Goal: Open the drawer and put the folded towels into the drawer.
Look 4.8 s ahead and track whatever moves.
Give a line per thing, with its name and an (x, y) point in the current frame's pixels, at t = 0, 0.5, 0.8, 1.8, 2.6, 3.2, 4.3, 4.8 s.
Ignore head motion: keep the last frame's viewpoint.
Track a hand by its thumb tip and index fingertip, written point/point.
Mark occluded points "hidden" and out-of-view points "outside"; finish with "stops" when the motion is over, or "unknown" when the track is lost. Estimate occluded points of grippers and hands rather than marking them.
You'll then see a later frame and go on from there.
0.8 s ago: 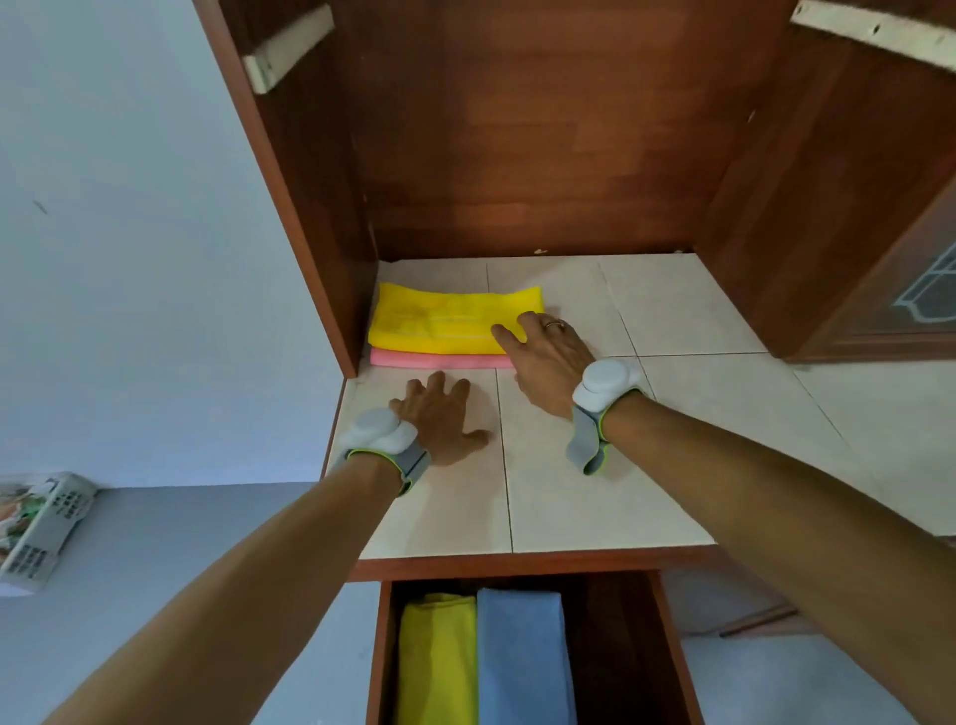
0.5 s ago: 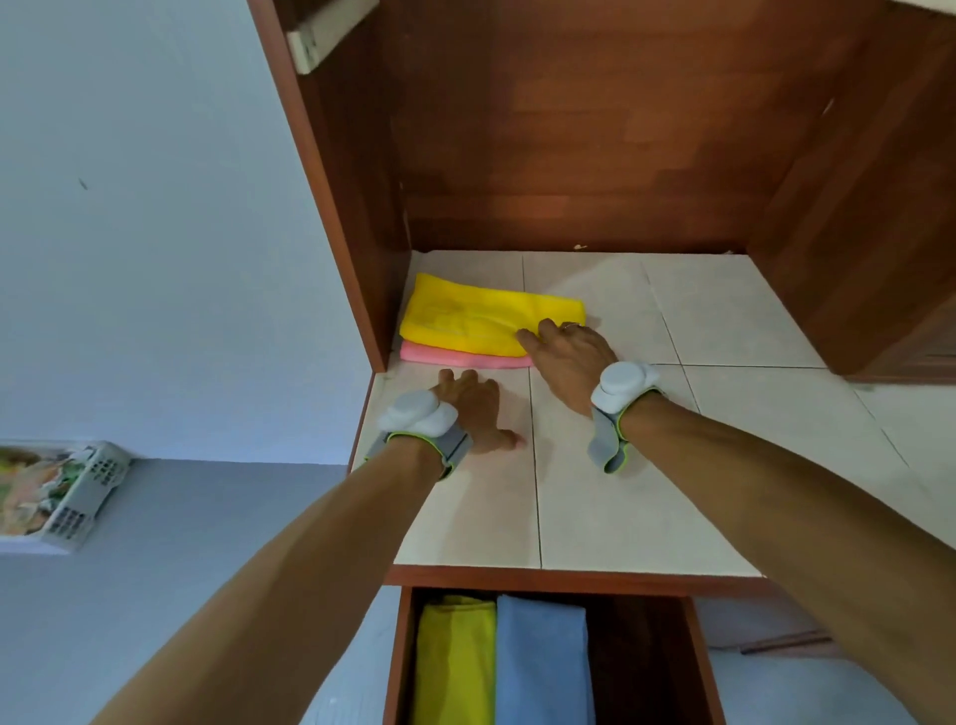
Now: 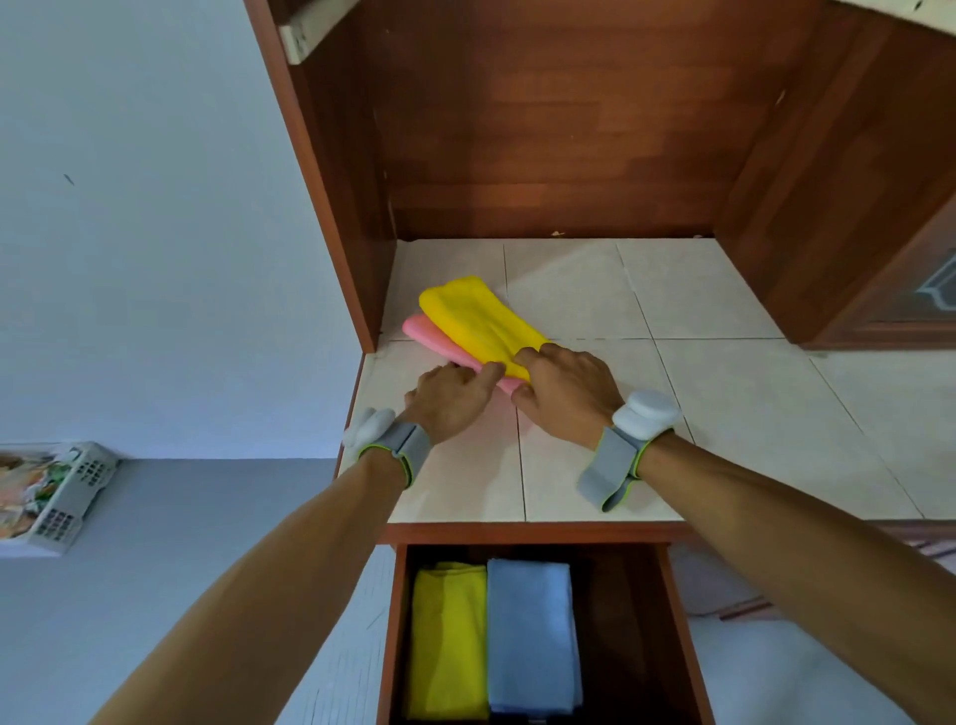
stack of folded yellow and pink towels: (481, 335) (522, 487) (608, 574) (611, 619) (602, 623) (613, 634) hidden hidden
wooden drawer with ring handle: (541, 646) (541, 646) (541, 646) (541, 646) (541, 646) (541, 646) (518, 572) (524, 581)
left hand: (505, 357)/(489, 384) (529, 460)/(526, 458) (598, 536)/(604, 531) (566, 543)/(555, 539) (564, 703)/(558, 581) outside/(572, 630) (534, 557)/(529, 494) (540, 547)/(527, 490)
right hand: (516, 386)/(523, 367) (538, 493)/(553, 448) (600, 583)/(597, 495) (607, 605)/(610, 562) (620, 686)/(603, 618) (580, 690)/(572, 661) (586, 540)/(582, 509) (582, 535)/(580, 501)

